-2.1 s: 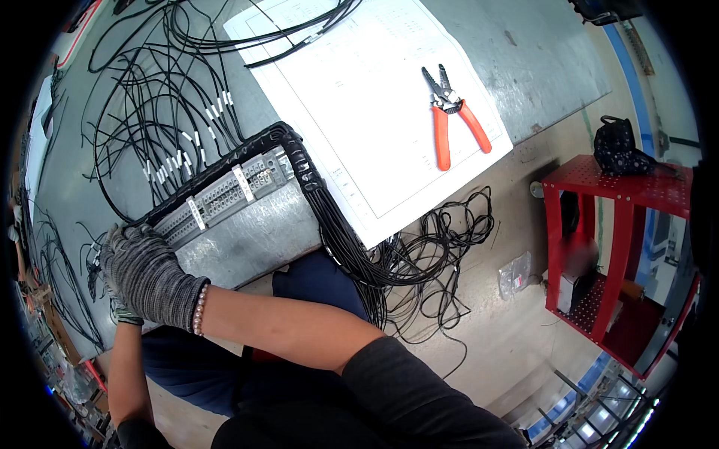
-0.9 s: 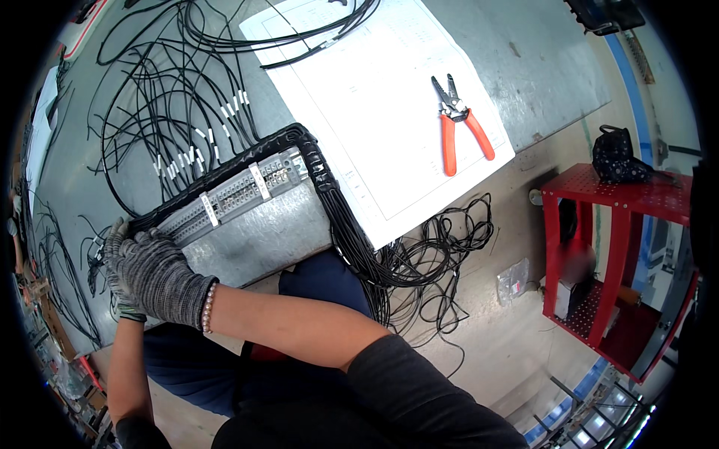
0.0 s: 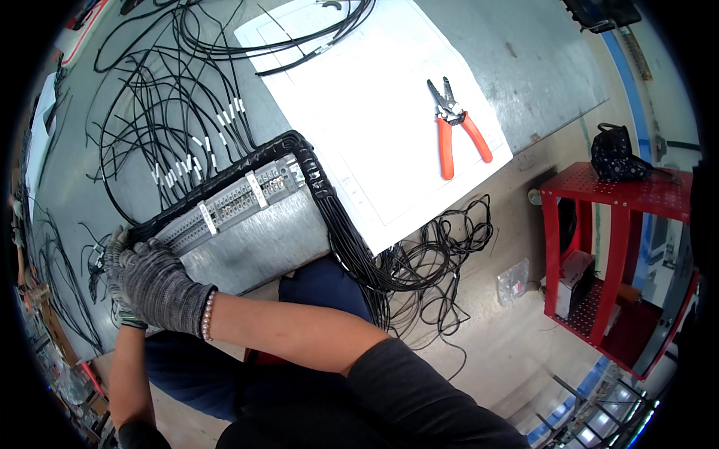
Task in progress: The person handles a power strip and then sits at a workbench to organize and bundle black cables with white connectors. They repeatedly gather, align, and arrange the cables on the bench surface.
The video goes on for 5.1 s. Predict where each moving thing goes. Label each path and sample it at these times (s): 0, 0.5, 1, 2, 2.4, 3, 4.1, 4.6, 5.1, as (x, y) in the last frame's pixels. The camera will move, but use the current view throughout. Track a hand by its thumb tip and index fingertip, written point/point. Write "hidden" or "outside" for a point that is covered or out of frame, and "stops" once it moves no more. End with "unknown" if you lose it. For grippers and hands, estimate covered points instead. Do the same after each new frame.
left hand: (137, 250)/(122, 229) (133, 249)/(121, 228) (142, 250)/(127, 230) (148, 240)/(126, 228) (144, 241)/(128, 230) (135, 255)/(121, 240) (133, 251)/(122, 231) (142, 251)/(128, 235) (140, 249)/(132, 232)

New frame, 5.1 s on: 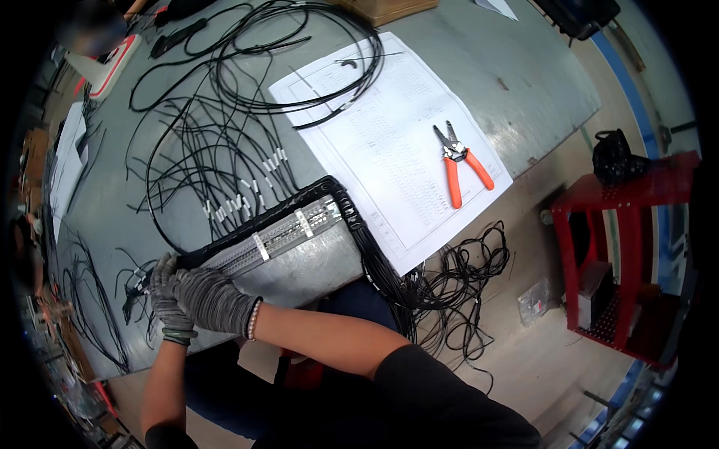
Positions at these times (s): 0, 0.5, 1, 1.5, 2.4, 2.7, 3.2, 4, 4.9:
right hand: (188, 302)/(184, 288) (188, 300)/(187, 285) (183, 294)/(185, 282) (183, 295)/(184, 285) (195, 275)/(202, 251) (199, 276)/(204, 254) (196, 277)/(206, 258) (198, 272)/(207, 264) (199, 267)/(209, 254)

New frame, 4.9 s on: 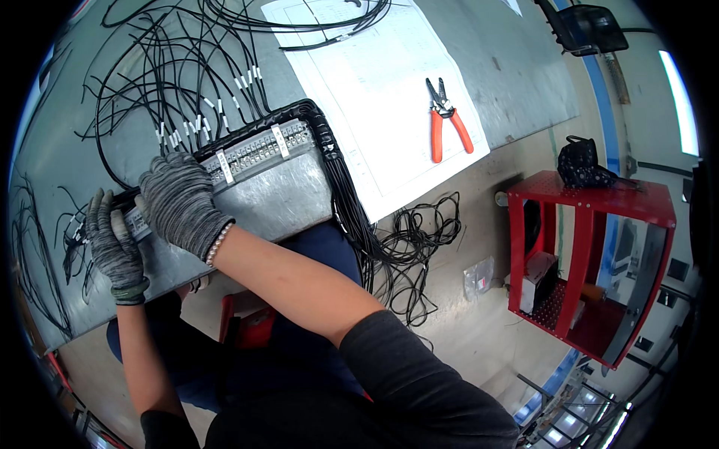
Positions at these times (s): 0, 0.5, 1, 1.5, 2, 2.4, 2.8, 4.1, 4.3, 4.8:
bundle of black cables with white labels: (81, 226) (81, 226) (81, 226) (81, 226) (81, 226) (76, 218) (67, 207) (76, 198) stops
single black cable: hidden hidden hidden hidden hidden hidden (69, 200) (51, 210) (38, 184) (43, 235)
left hand: (114, 212)/(108, 193) (91, 230)/(90, 205) (49, 243)/(46, 224) (48, 239)/(48, 229) (46, 241)/(50, 230) (54, 242)/(65, 233) (47, 228)/(55, 213) (56, 221)/(63, 210) stops
right hand: (143, 201)/(156, 185) (151, 195)/(166, 185) (163, 186)/(165, 180) (92, 199)/(93, 187) (90, 225)/(91, 208) (80, 210)/(84, 194) (70, 210)/(74, 196) (47, 215)/(58, 205) (34, 188)/(43, 182) (37, 245)/(50, 224)

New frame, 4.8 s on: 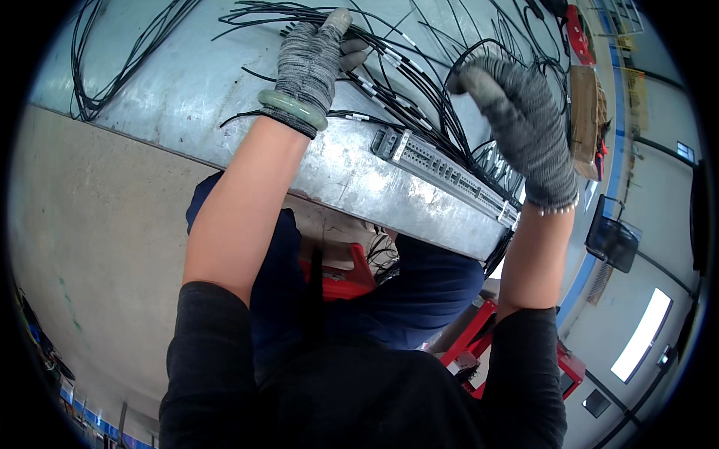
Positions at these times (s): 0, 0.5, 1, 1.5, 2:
bundle of black cables with white labels: (376, 44) (379, 48) (373, 46) (360, 53) (387, 87)
single black cable: (455, 67) (415, 59) (455, 62) (567, 130) (524, 60)
left hand: (342, 15)/(345, 23) (350, 12)/(342, 25) (337, 12)/(336, 27) (330, 23)/(325, 17) (361, 7)/outside
right hand: (474, 76)/(461, 77) (416, 61)/(420, 58) (436, 75)/(447, 72) (578, 113)/(570, 102) (524, 75)/(516, 74)

